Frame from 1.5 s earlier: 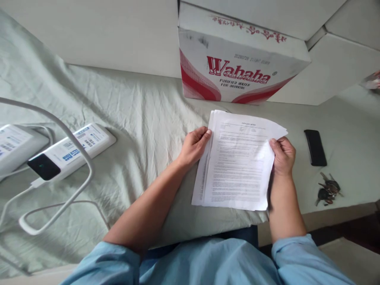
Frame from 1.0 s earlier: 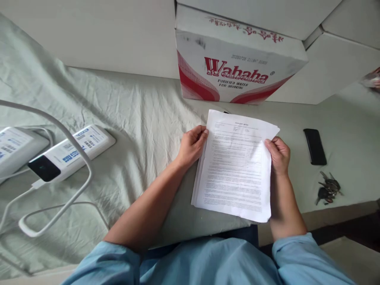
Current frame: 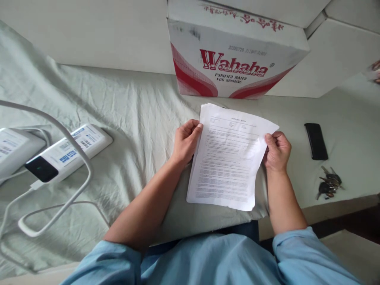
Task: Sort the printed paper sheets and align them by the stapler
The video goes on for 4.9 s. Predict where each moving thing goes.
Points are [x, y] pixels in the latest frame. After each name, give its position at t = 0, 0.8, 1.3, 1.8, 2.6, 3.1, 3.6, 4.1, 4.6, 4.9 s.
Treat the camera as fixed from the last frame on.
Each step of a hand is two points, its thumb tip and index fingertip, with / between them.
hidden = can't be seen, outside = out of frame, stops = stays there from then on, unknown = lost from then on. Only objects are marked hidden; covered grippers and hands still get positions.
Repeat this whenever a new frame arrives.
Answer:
stack of printed paper sheets: [227, 158] [225, 160] [223, 161] [221, 162] [220, 164] [220, 163] [222, 162] [222, 163] [223, 173] [225, 170]
left hand: [206, 123]/[202, 132] [210, 124]/[194, 138] [212, 126]/[196, 139] [210, 127]/[196, 139] [210, 128]/[195, 139] [210, 125]/[198, 138] [207, 123]/[198, 136] [208, 123]/[197, 137] [215, 126]/[206, 142] [213, 125]/[206, 141]
right hand: [265, 135]/[268, 139] [259, 134]/[262, 136] [260, 128]/[259, 127] [230, 118]/[227, 115] [230, 120]/[229, 119] [228, 119]/[226, 122] [224, 118]/[224, 122] [224, 115]/[222, 121] [235, 124]/[235, 127] [261, 136]/[253, 136]

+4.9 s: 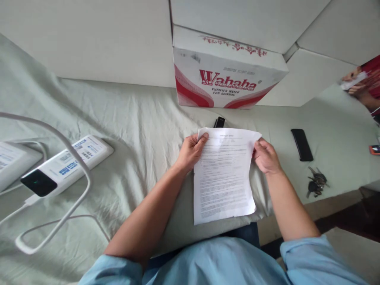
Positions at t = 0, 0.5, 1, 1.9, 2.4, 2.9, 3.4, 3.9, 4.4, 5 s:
stack of printed paper sheets: [224, 174] [232, 189] [234, 194] [242, 184] [242, 182] [241, 182] [249, 195] [241, 176] stops
black stapler: [219, 123] [219, 123] [219, 123] [219, 123] [219, 123] [222, 131] [220, 124] stops
left hand: [212, 133]/[206, 147] [213, 142]/[208, 148] [203, 142]/[208, 139] [207, 150]/[207, 154] [208, 145]/[209, 148] [208, 145]/[217, 138] [208, 141]/[211, 131] [220, 149]/[208, 155] [215, 143]/[208, 150] [212, 146]/[210, 151]
right hand: [254, 142]/[247, 142] [250, 157]/[254, 168] [248, 160]/[257, 169] [253, 152]/[263, 160] [256, 150]/[264, 159] [255, 149]/[264, 158] [259, 161]/[257, 163] [259, 150]/[255, 146] [261, 148]/[260, 146] [259, 148]/[259, 149]

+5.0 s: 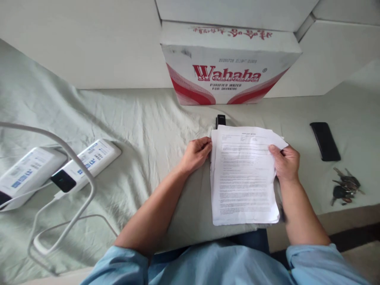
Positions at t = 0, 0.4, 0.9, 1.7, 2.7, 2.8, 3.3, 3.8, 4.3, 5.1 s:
stack of printed paper sheets: [245, 175] [245, 174] [244, 172] [243, 175] [247, 187] [247, 189] [247, 188] [246, 187] stops
black stapler: [220, 120] [220, 120] [220, 120] [220, 120] [220, 120] [220, 120] [220, 120] [220, 120] [220, 120] [221, 130]
left hand: [213, 144]/[212, 150] [216, 142]/[206, 152] [216, 141]/[206, 150] [216, 141]/[206, 151] [215, 144]/[214, 149] [214, 146]/[214, 151] [212, 147]/[215, 149] [212, 144]/[214, 147] [210, 144]/[214, 145] [205, 144]/[222, 137]
right hand: [268, 145]/[268, 146] [267, 145]/[268, 147] [274, 143]/[277, 142] [270, 143]/[273, 144] [263, 149]/[264, 152] [264, 147]/[265, 153] [262, 147]/[264, 150] [262, 146]/[265, 150] [265, 145]/[266, 150] [266, 143]/[267, 146]

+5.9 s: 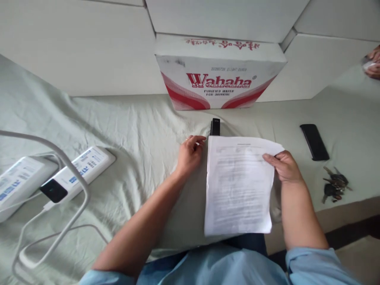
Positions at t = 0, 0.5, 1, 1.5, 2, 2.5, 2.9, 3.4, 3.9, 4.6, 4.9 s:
stack of printed paper sheets: [240, 185] [230, 177] [228, 175] [228, 175] [229, 175] [227, 179] [226, 179] [225, 179] [224, 182] [228, 190] [231, 188]
left hand: [200, 147]/[206, 141] [208, 154]/[209, 158] [200, 149]/[203, 149] [202, 150]/[206, 152] [199, 148]/[202, 149] unknown
right hand: [263, 156]/[261, 157] [251, 148]/[249, 144] [256, 148]/[255, 146] [257, 148]/[256, 148] [260, 146]/[264, 151] [254, 148]/[258, 154] [253, 148]/[257, 153] [252, 145]/[257, 138] [207, 139]/[197, 132] [204, 146]/[202, 148] [262, 142]/[259, 129]

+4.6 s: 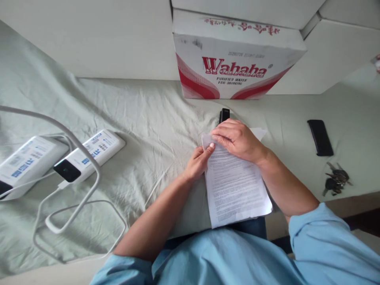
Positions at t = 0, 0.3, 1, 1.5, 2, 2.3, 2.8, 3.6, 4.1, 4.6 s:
stack of printed paper sheets: [236, 178] [239, 177] [243, 182] [246, 180] [249, 177] [247, 176] [251, 179] [245, 160] [250, 155] [250, 156]
black stapler: [224, 116] [224, 116] [224, 116] [224, 116] [227, 122] [228, 122] [228, 123] [232, 114] stops
left hand: [214, 143]/[218, 156] [215, 144]/[219, 157] [213, 140]/[215, 145] [216, 136]/[219, 137] [215, 138]/[231, 128] [216, 136]/[231, 131] [215, 137]/[229, 131] [226, 134]/[218, 136] [220, 127]/[213, 135] [224, 130]/[215, 139]
right hand: [215, 134]/[212, 137] [272, 133]/[268, 121] [256, 142]/[265, 151] [262, 140]/[271, 150] [259, 136]/[271, 144] [260, 135]/[271, 143] [258, 141]/[259, 144] [268, 135]/[267, 133] [270, 135]/[271, 140] [269, 132]/[271, 136]

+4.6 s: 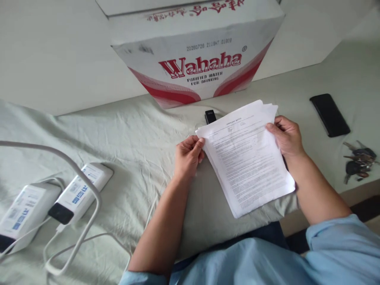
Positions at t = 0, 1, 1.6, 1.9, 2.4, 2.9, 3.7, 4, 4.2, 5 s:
right hand: [264, 125]/[268, 128] [266, 125]/[270, 126] [267, 125]/[271, 124] [267, 125]/[271, 123] [265, 125]/[270, 125] [265, 126]/[270, 124] [259, 127]/[261, 122] [259, 126]/[260, 125] [259, 124]/[260, 125] [260, 121]/[260, 116]

